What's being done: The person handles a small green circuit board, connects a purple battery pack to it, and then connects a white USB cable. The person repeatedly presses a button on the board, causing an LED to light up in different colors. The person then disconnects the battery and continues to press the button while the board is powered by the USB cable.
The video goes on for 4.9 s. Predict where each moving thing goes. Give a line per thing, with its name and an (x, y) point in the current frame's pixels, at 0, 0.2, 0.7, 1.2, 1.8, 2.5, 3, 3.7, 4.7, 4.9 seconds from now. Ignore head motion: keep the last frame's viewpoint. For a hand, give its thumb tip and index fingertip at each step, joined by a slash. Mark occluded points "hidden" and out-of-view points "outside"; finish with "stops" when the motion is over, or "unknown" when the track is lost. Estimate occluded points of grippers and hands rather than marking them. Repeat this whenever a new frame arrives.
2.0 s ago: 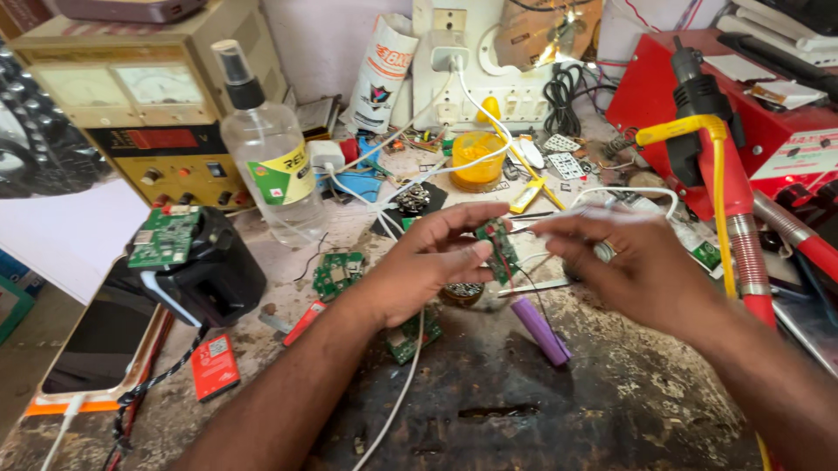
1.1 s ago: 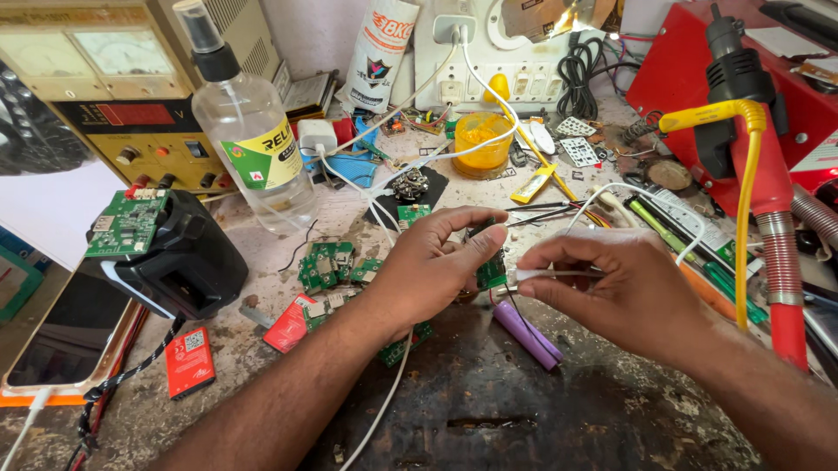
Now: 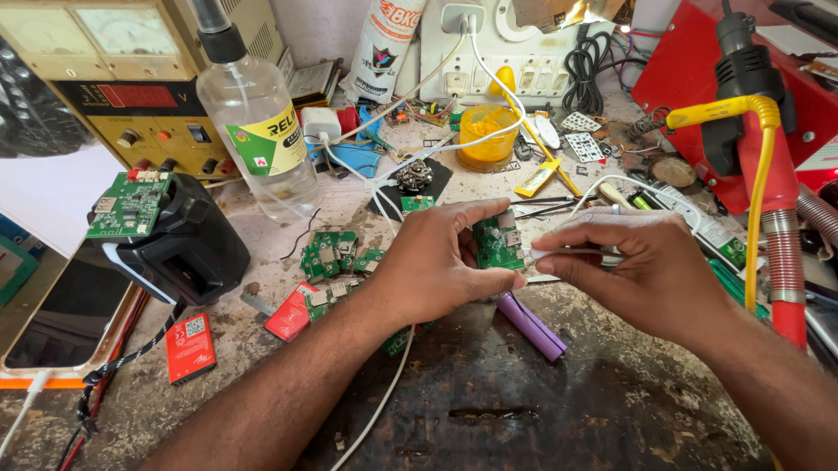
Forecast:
green circuit board with red and black wires: (499, 243) (504, 250) (517, 249) (515, 261) (515, 260) (507, 252) (512, 256) (509, 253) (509, 245) (511, 246)
purple cylindrical battery: (532, 327) (530, 329) (536, 345) (535, 349) (534, 350) (524, 339) stops
left hand: (518, 287)/(502, 200) (522, 287)/(499, 223) (510, 231)/(501, 275) (515, 233)/(501, 285) (525, 241)/(503, 222) (525, 299)/(520, 207) (531, 300)/(527, 208) (523, 299)/(525, 207) (493, 231)/(515, 211) (499, 232)/(520, 218)
right hand: (547, 271)/(539, 248) (552, 263)/(540, 242) (545, 253)/(538, 232) (544, 255)/(532, 237) (545, 240)/(545, 216) (549, 241)/(546, 219) (552, 239)/(549, 219) (544, 243)/(545, 218) stops

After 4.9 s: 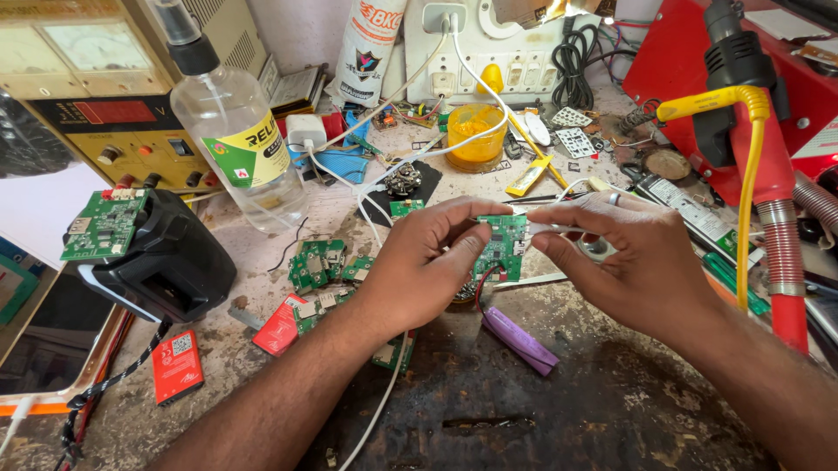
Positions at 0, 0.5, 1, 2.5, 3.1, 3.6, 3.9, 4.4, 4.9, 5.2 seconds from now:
left hand: (489, 235)/(511, 219) (503, 256)/(518, 231) (503, 255)/(518, 232) (503, 258)/(517, 230) (504, 259)/(512, 233) (508, 259)/(509, 241) (507, 256)/(508, 246) stops
right hand: (538, 243)/(536, 214) (549, 245)/(538, 228) (549, 249)/(538, 230) (545, 247)/(531, 229) (533, 251)/(529, 223) (535, 256)/(533, 226) stops

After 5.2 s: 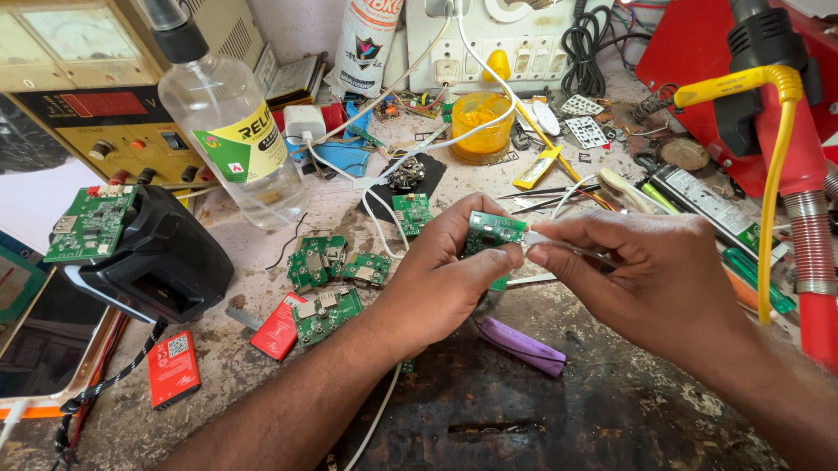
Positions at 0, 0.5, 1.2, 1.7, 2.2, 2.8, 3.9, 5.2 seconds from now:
green circuit board with red and black wires: (496, 237) (500, 236) (506, 230) (504, 229) (494, 243) (500, 239) (512, 235) (515, 236)
green circuit board with red connector: (90, 224) (90, 224) (90, 224) (90, 224) (93, 214) (449, 226) (460, 230) (465, 232)
left hand: (516, 254)/(512, 240) (516, 251)/(513, 235) (517, 248)/(520, 230) (511, 245)/(496, 195) (152, 212)/(69, 168) (458, 204)/(456, 175) (445, 244)/(463, 189) (446, 229)/(461, 198)
right hand: (540, 254)/(547, 226) (537, 253)/(545, 226) (541, 250)/(551, 228) (539, 245)/(550, 224) (538, 246)/(542, 233) (542, 241)/(546, 230) (551, 234)/(556, 227) (552, 236)/(555, 225)

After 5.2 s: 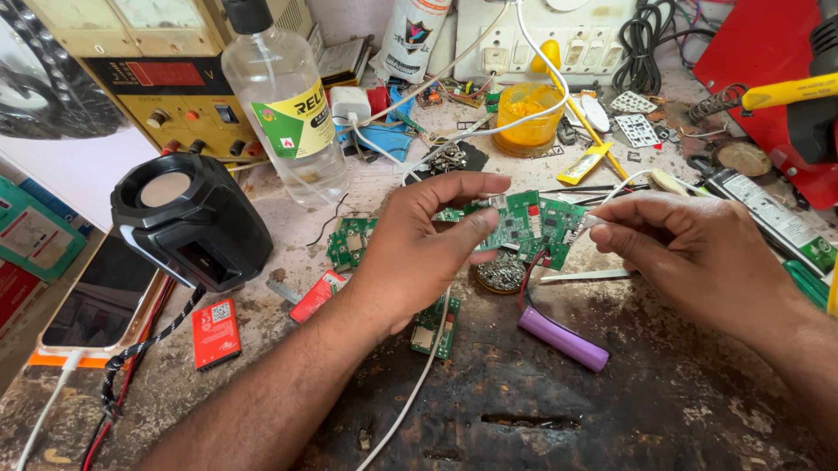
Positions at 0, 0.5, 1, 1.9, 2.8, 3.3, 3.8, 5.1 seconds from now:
green circuit board with red connector: (512, 222) (510, 211) (503, 200) (503, 186) (507, 192) stops
left hand: (491, 219)/(508, 189) (476, 210)/(506, 178) (478, 222)/(504, 173) (476, 203)/(485, 177) (477, 199)/(485, 185) stops

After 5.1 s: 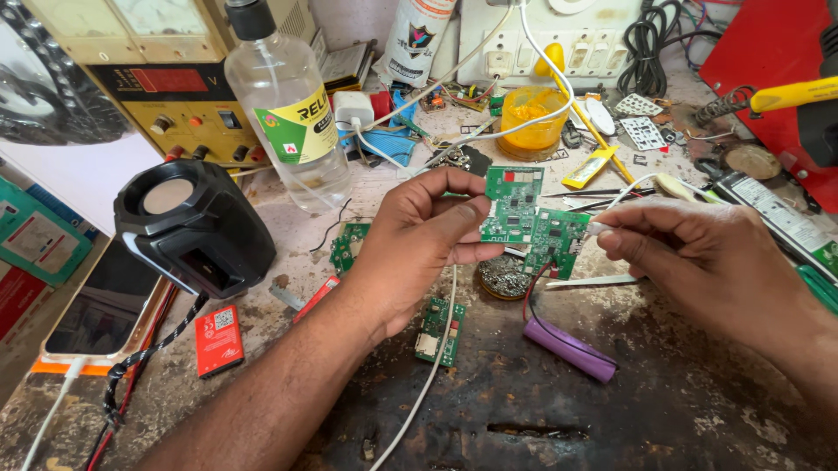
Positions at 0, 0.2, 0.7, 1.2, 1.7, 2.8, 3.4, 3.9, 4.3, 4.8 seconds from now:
green circuit board with red and black wires: (557, 243) (556, 244) (555, 244) (555, 243) (556, 244) (557, 243) (557, 244) (571, 244) (576, 277) (574, 256)
green circuit board with red connector: (512, 204) (511, 207) (510, 209) (510, 209) (510, 209) (514, 210) (515, 210) (487, 222) (525, 243) (514, 245)
left hand: (481, 206)/(490, 195) (481, 207)/(489, 196) (483, 210)/(490, 199) (483, 210)/(490, 198) (485, 210)/(492, 199) (486, 207)/(492, 198) (488, 208)/(494, 199) (483, 206)/(492, 194) (526, 257)/(533, 213) (532, 249)/(533, 216)
right hand: (611, 243)/(606, 229) (607, 242)/(603, 228) (604, 243)/(604, 228) (603, 241)/(605, 229) (605, 240)/(605, 228) (605, 242)/(605, 230) (605, 241)/(607, 229) (630, 240)/(620, 224) (633, 257)/(616, 248) (630, 237)/(618, 239)

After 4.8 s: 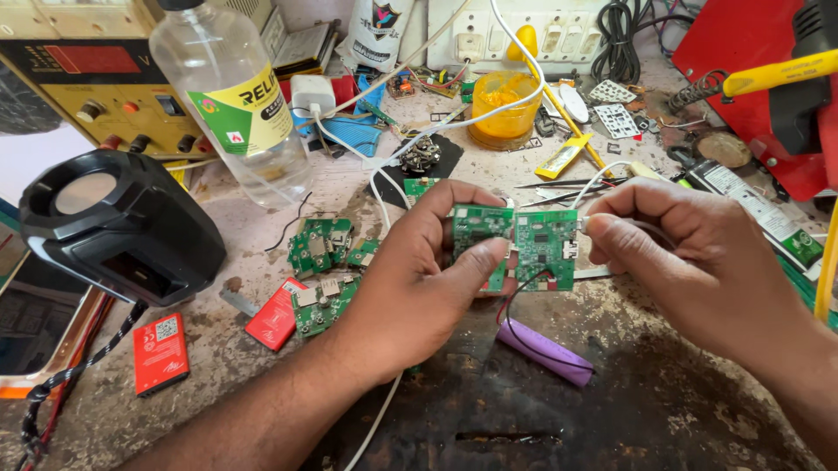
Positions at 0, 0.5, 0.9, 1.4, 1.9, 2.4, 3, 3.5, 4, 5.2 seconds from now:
green circuit board with red and black wires: (546, 250) (540, 243) (554, 234) (546, 238) (553, 233) stops
white USB cable: (597, 177) (577, 195) (598, 167) stops
green circuit board with red connector: (482, 241) (472, 235) (476, 226) (465, 227) (490, 225) (488, 231) stops
left hand: (500, 245)/(501, 210) (512, 251)/(502, 214) (518, 248)/(510, 208) (500, 230)/(500, 209) (512, 257)/(512, 223) (510, 260)/(515, 235) stops
right hand: (603, 230)/(590, 231) (558, 298)/(590, 178) (558, 289)/(584, 186) (552, 294)/(575, 190) (555, 288)/(583, 183) (558, 288)/(590, 181) (561, 285)/(597, 181) (563, 286)/(599, 180) (562, 287)/(602, 184) (558, 288)/(606, 175)

